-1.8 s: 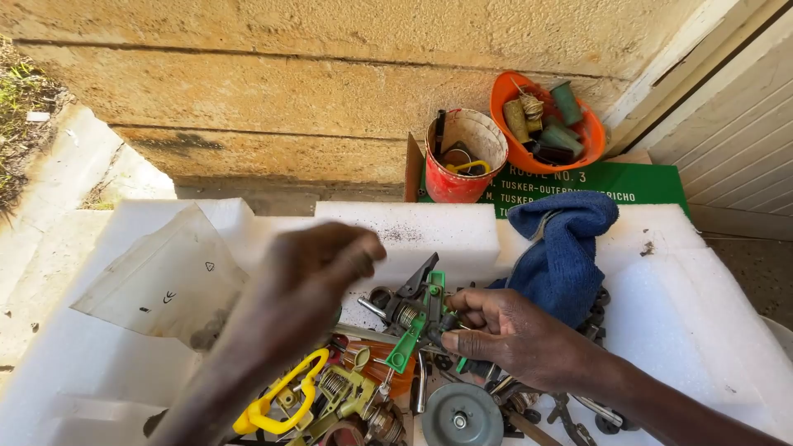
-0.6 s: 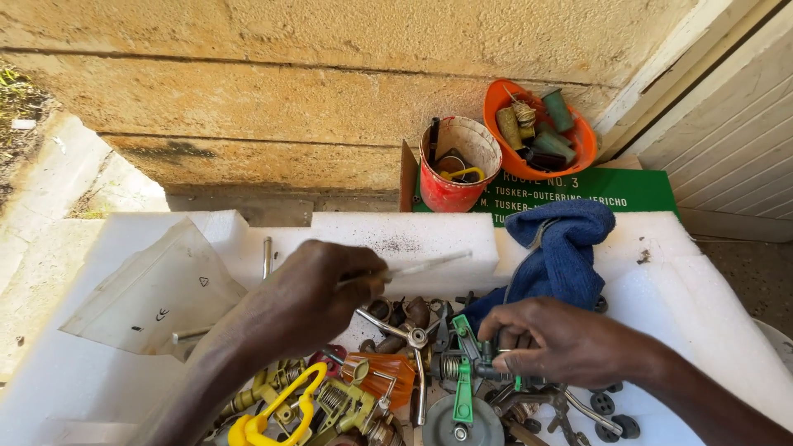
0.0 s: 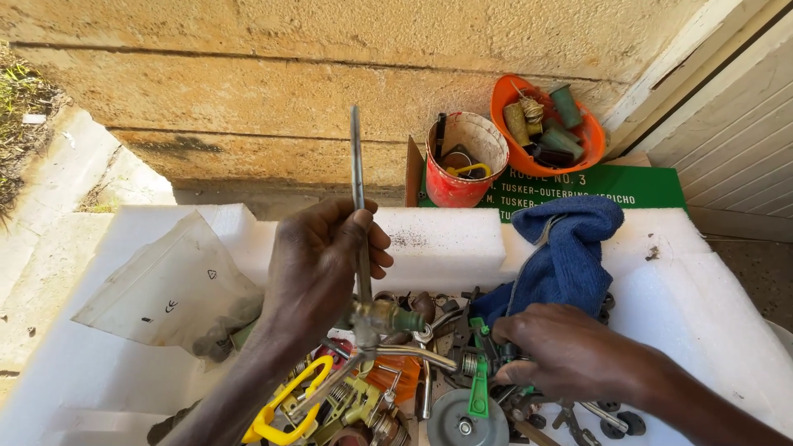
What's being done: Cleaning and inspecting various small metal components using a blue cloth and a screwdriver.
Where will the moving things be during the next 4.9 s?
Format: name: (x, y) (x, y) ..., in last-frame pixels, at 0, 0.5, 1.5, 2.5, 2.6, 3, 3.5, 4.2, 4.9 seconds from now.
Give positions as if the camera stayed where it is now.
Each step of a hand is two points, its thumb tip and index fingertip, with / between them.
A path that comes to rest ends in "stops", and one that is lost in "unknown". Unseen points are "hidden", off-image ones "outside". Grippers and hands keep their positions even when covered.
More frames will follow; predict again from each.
green and black impact sprinkler: (481, 367) (467, 365) (484, 396) stops
metal rotary sprinkler with spike: (364, 304) (401, 309) (283, 314) (268, 290) (246, 333) (254, 332) stops
orange faceted plastic piece with metal stem: (394, 374) (394, 374) (377, 382) (388, 331) (380, 330) (380, 334) (418, 308) (472, 277) (444, 277)
blue cloth: (560, 258) (560, 258) (560, 258) (560, 258) (560, 258) (560, 258) (560, 258) (571, 275) (586, 287)
left hand: (366, 214)/(384, 222) (356, 218)/(372, 239) (325, 283)/(329, 300) (364, 319)/(347, 324) (309, 324)/(334, 334) (360, 328)/(359, 319) (380, 291)/(385, 277) (454, 222)/(462, 234) (417, 196)/(448, 205)
right hand: (500, 381)/(508, 356) (462, 355)/(440, 307) (405, 405)/(353, 348) (390, 362)/(377, 310) (390, 352)/(369, 304) (370, 355)/(383, 329) (421, 336)/(422, 299) (541, 253)/(535, 236) (624, 263)/(600, 239)

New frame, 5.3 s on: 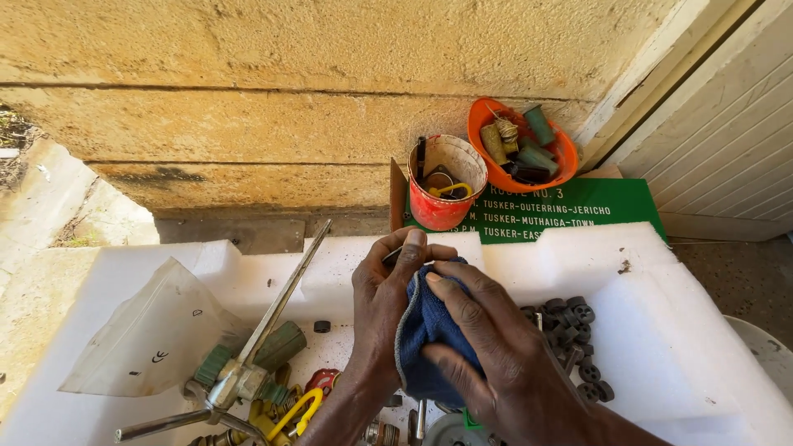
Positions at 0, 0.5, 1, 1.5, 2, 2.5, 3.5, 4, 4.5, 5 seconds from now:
orange faceted plastic piece with metal stem: hidden hidden hidden hidden (403, 294) (406, 265) (416, 304) (438, 297) (450, 316) (407, 291)
blue cloth: (434, 334) (427, 320) (440, 337) (422, 321) (457, 358) (445, 329) (473, 315) (468, 310) (480, 334) (466, 355)
small metal pin: (393, 255) (377, 247) (385, 253) hidden hidden hidden hidden hidden hidden hidden
left hand: (418, 231)/(429, 241) (398, 228)/(414, 229) (408, 234)/(424, 236) (383, 223)/(415, 239) (374, 219)/(407, 224) (387, 221)/(408, 235) (406, 229)/(453, 240) (423, 239)/(430, 216) (439, 247)/(465, 248) (374, 220)/(430, 229)
right hand: (424, 348)/(429, 275) (415, 299)/(423, 243) (421, 286)/(421, 258) (415, 306)/(416, 261) (448, 287)/(408, 288) (424, 323)/(435, 276) (478, 245)/(430, 245) (433, 295)/(448, 254) (466, 255)/(452, 247) (448, 287)/(426, 275)

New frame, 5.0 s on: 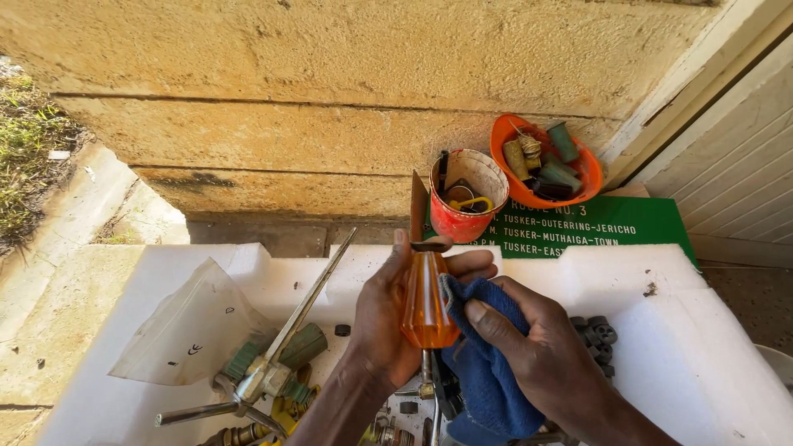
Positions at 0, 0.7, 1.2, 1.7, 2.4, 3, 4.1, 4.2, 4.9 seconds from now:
orange faceted plastic piece with metal stem: (429, 302) (420, 301) (428, 301) (451, 322) (573, 414) (495, 365) hidden hidden hidden
blue cloth: (486, 365) (482, 374) (483, 369) (571, 352) outside (649, 429) (501, 226) (507, 221) (583, 424)
left hand: (400, 233)/(453, 244) (411, 244)/(438, 252) (421, 242)/(436, 244) (465, 259)/(481, 276) (628, 341)/(588, 306) (488, 264)/(512, 297) (377, 216)/(390, 229) (387, 218)/(397, 232) (306, 190)/(321, 201)
right hand: (469, 300)/(448, 288) (457, 316)/(432, 319) (451, 342)/(446, 302) (529, 274)/(549, 315) (610, 373)/(569, 353) (530, 324)/(507, 321) (463, 206)/(474, 198) (465, 202)/(476, 185) (499, 388)/(470, 373)

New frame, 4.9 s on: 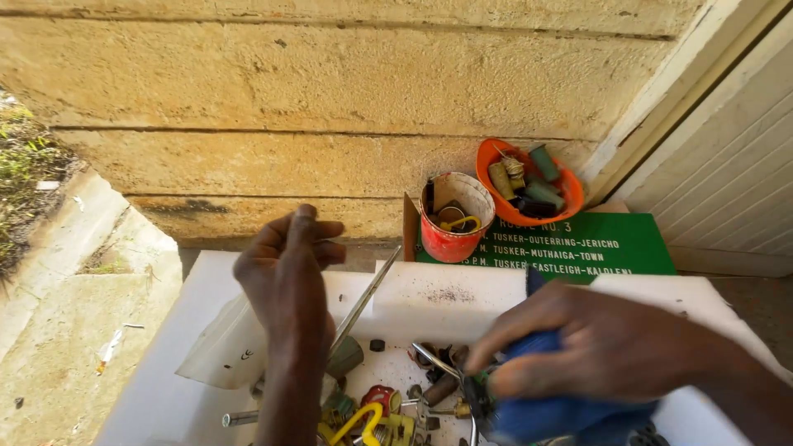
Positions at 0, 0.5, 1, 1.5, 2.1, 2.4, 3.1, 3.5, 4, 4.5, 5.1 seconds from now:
blue cloth: (558, 390) (518, 351) (561, 374) (597, 350) (643, 359) (612, 402) stops
olive-yellow impact sprinkler: (396, 430) (393, 427) (495, 377) (494, 341) (459, 311) (471, 309) (491, 294) (476, 304) (494, 289) (483, 303) (503, 320)
left hand: (310, 211)/(324, 220) (300, 212)/(319, 222) (417, 246)/(435, 259) (509, 299)/(524, 331) (469, 288)/(484, 289) (483, 323)/(492, 299) (440, 264)/(495, 278) (422, 274)/(461, 291) (423, 255)/(493, 288) (413, 247)/(490, 277) (448, 263)/(482, 300)
right hand: (493, 387)/(467, 377) (398, 444)/(395, 413) (523, 338)/(508, 333) (555, 286)/(531, 280) (594, 315)/(599, 318) (591, 294)/(583, 278) (538, 309)/(525, 306) (500, 333)/(483, 327) (513, 323)/(509, 335) (537, 302)/(508, 298) (524, 314)/(506, 317)

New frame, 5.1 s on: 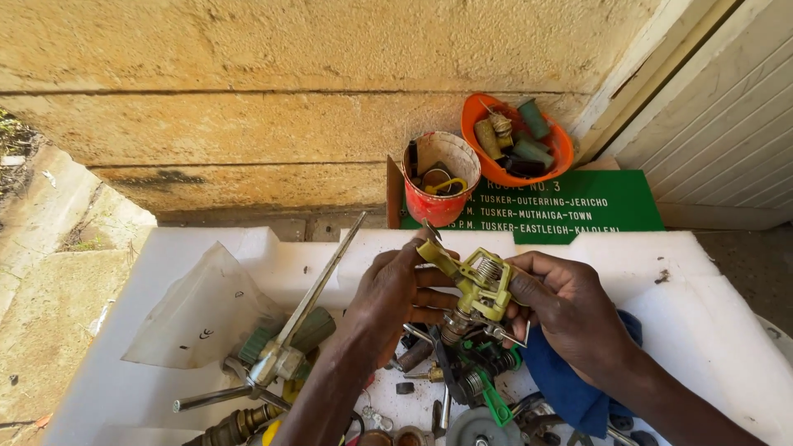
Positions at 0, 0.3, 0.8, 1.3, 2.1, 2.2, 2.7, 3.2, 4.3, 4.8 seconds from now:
olive-yellow impact sprinkler: (481, 282) (475, 287) (429, 303) (441, 305) (486, 289) (488, 290) (489, 292) (485, 257) (428, 261) (432, 259)
left hand: (422, 225)/(460, 263) (402, 217)/(452, 241) (397, 237)/(439, 264) (404, 234)/(433, 263) (436, 247)/(467, 254) (440, 253)/(470, 256) (451, 258)/(461, 244) (411, 223)/(437, 230) (436, 303)/(435, 310) (452, 314)/(443, 287)
right hand: (504, 275)/(486, 278) (500, 281)/(484, 291) (449, 309)/(431, 309) (459, 298)/(450, 330) (472, 289)/(451, 275) (469, 289)/(457, 286) (466, 299)/(452, 302) (498, 263)/(478, 249) (475, 249)/(455, 250) (477, 259)/(474, 263)

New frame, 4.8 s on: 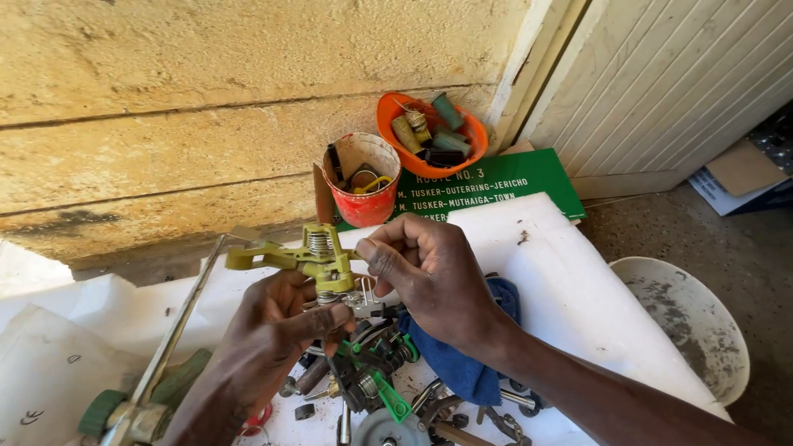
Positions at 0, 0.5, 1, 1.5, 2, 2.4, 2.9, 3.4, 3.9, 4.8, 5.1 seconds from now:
olive-yellow impact sprinkler: (322, 258) (325, 251) (315, 238) (345, 235) (340, 229) (339, 232) (333, 221) (313, 272) (319, 256) (295, 329) (281, 340)
left hand: (352, 311)/(347, 286) (334, 303)/(350, 267) (340, 289)/(346, 231) (279, 257)/(335, 260) (250, 254)/(332, 248) (267, 275)/(299, 241) (250, 292)/(297, 248) (268, 293)/(282, 249) (285, 319)/(294, 255) (286, 292)/(301, 281) (283, 292)/(298, 288)
right hand: (360, 250)/(364, 255) (358, 252)/(357, 252) (332, 285)/(328, 265) (356, 262)/(358, 242) (348, 279)/(350, 213) (351, 280)/(354, 216) (373, 256)/(374, 226) (340, 308)/(351, 291) (354, 279)/(367, 219) (333, 333)/(336, 265) (319, 351)/(318, 270)

